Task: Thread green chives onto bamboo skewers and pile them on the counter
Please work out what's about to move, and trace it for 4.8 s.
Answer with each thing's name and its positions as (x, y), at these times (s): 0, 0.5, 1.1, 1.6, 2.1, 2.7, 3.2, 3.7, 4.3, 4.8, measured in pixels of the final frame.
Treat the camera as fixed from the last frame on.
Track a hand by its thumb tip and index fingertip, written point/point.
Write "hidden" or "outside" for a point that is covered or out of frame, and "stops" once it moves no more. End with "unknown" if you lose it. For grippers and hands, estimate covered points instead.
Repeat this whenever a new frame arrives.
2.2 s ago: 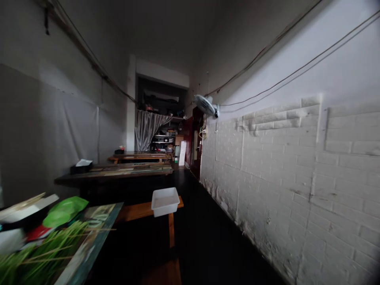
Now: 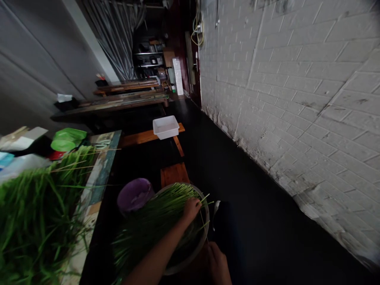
bamboo skewer: (203, 222) (199, 224) (193, 230) (199, 228) (208, 230) (200, 226) (198, 227) (201, 229) (206, 226) (197, 226)
small bunch of green chives: hidden (185, 224) (180, 225) (182, 233) (195, 232) (183, 236) (182, 238) (182, 239) (189, 237) (181, 239)
left hand: (201, 204)/(200, 205) (191, 209)/(194, 210) (184, 208)/(189, 213) (196, 218)/(199, 221) (205, 207)/(205, 208) (192, 208)/(193, 210) (190, 206)/(194, 211) (198, 219)/(199, 222) (195, 203)/(197, 205) (188, 207)/(190, 210)
right hand: (208, 245)/(202, 249) (204, 243)/(199, 245) (198, 249)/(195, 254) (201, 241)/(197, 246) (209, 241)/(205, 250) (204, 244)/(200, 249) (202, 246)/(198, 251) (204, 244)/(200, 250) (209, 243)/(205, 249) (201, 244)/(200, 252)

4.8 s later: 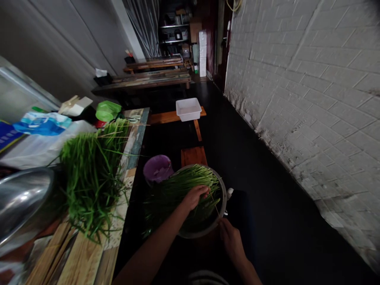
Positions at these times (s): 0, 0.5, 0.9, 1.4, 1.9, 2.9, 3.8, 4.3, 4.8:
left hand: (210, 188)/(210, 191) (212, 199)/(213, 201) (215, 190)/(214, 191) (211, 188)/(211, 189) (210, 186)/(210, 188) (210, 188)/(210, 193) (207, 187)/(210, 188) (208, 187)/(210, 192) (213, 198)/(213, 199)
right hand: (220, 222)/(217, 229) (220, 222)/(217, 229) (224, 223)/(220, 231) (222, 221)/(219, 229) (223, 223)/(220, 229) (219, 224)/(216, 231) (221, 221)/(217, 217) stops

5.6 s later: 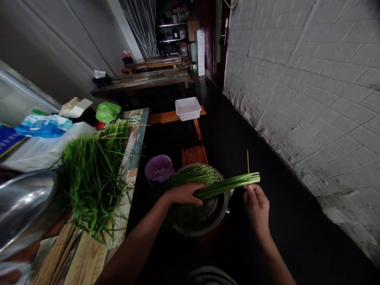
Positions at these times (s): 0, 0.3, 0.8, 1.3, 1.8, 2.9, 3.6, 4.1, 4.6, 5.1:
bamboo skewer: (248, 169) (226, 197) (220, 202) (215, 201) (215, 202) (214, 201) (218, 203) stops
small bunch of green chives: (214, 189) (197, 206) (202, 215) (197, 217) (196, 219) (196, 219) (201, 217) (199, 216) stops
left hand: (200, 204)/(208, 189) (182, 218)/(189, 203) (207, 193)/(210, 191) (208, 188)/(209, 191) (207, 186)/(208, 190) (207, 188)/(208, 192) (210, 192)/(212, 193) (210, 190)/(210, 189) stops
right hand: (247, 187)/(243, 193) (226, 204)/(224, 209) (221, 214)/(218, 217) (220, 215)/(216, 216) (219, 216)/(215, 219) (219, 216)/(216, 220) (222, 215)/(218, 219) stops

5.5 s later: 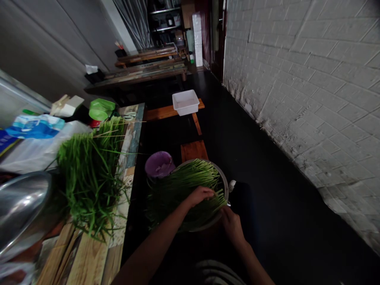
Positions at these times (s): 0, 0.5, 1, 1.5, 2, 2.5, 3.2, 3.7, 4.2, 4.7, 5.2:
left hand: (214, 193)/(215, 194) (205, 185)/(206, 184) (208, 184)/(210, 184) (210, 182)/(211, 187) (210, 182)/(209, 187) (209, 182)/(208, 187) (213, 192)/(212, 195) (200, 176)/(201, 174) (205, 182)/(205, 180) (205, 182)/(206, 185) (207, 181)/(208, 184)

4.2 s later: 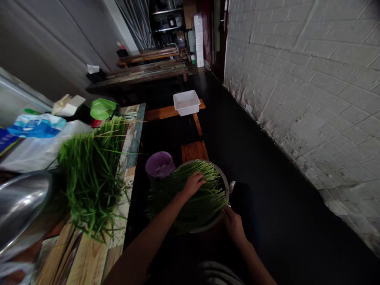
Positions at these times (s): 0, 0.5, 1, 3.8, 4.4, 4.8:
bamboo skewer: (218, 199) (218, 199) (216, 198) (226, 205) (223, 203) (218, 201)
left hand: (205, 182)/(206, 181) (206, 183)/(207, 185) (208, 182)/(209, 185) (180, 181)/(180, 182) (201, 179)/(202, 179) (206, 181)/(208, 182)
right hand: (223, 209)/(219, 211) (221, 211)/(218, 215) (220, 211)/(217, 215) (227, 218)/(226, 225) (225, 215)/(226, 225) (222, 213)/(223, 222)

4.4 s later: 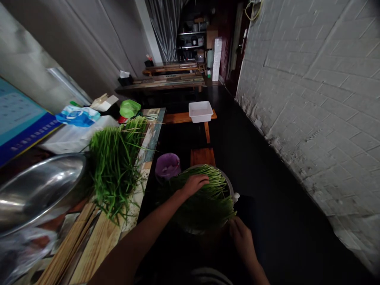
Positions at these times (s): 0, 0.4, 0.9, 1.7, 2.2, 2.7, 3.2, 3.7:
bamboo skewer: (229, 208) (224, 206) (224, 204) (229, 185) (224, 193) (223, 200) (234, 200) (241, 190)
small bunch of green chives: (203, 212) (203, 212) (202, 211) (206, 193) (202, 200) (199, 206) (209, 207) (217, 202)
left hand: (209, 183)/(210, 183) (215, 184)/(216, 186) (216, 184)/(216, 187) (210, 201)/(217, 193) unknown
right hand: (231, 220)/(230, 230) (228, 217)/(228, 226) (227, 217)/(227, 226) (233, 195)/(229, 202) (228, 199)/(225, 205) (228, 206)/(225, 213) (239, 209)/(236, 216) (246, 203)/(243, 209)

